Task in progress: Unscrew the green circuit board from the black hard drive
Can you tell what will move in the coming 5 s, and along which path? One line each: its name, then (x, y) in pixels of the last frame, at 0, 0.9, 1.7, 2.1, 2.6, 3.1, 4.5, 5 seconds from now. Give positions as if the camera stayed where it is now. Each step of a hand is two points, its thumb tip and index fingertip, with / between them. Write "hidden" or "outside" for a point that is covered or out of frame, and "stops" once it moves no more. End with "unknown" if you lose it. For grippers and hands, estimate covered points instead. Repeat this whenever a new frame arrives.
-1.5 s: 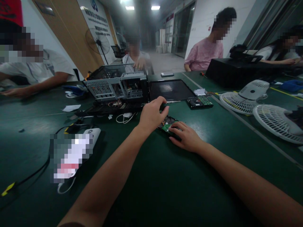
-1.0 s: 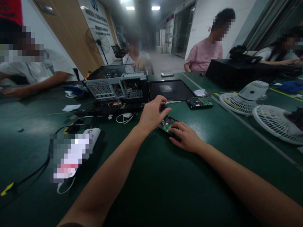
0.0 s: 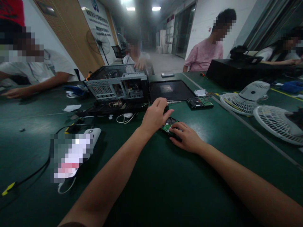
left hand: (171, 110)/(168, 105) (165, 106)/(164, 105) (162, 104)/(167, 102) (163, 105)/(167, 103) (169, 106)/(163, 104) (166, 105)/(165, 106) (169, 107)/(164, 106) (166, 105)/(169, 105)

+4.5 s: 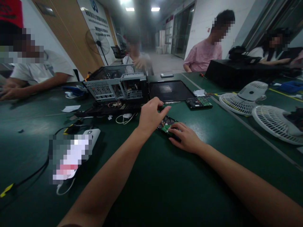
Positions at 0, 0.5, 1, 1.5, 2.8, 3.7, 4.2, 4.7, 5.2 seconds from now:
left hand: (168, 107)/(163, 106) (166, 105)/(168, 105) (168, 107)/(170, 105) (164, 106)/(164, 106) (166, 107)/(165, 105) (164, 105)/(168, 104) (170, 107)/(165, 106) (166, 105)/(168, 104) (167, 107)/(165, 106)

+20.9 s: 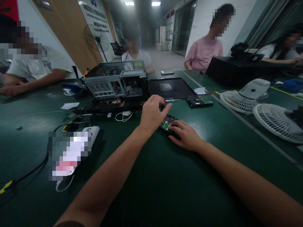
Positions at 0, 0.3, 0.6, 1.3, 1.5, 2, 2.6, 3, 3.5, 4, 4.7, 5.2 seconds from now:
left hand: (169, 104)/(165, 105) (163, 103)/(165, 106) (165, 102)/(167, 104) (170, 105)/(166, 104) (167, 104)/(167, 105) (169, 104)/(169, 101) (171, 106)/(167, 103) (165, 104)/(166, 103) (168, 104)/(169, 102) (173, 107)/(169, 106) (173, 108)/(172, 107) (170, 107)/(170, 105)

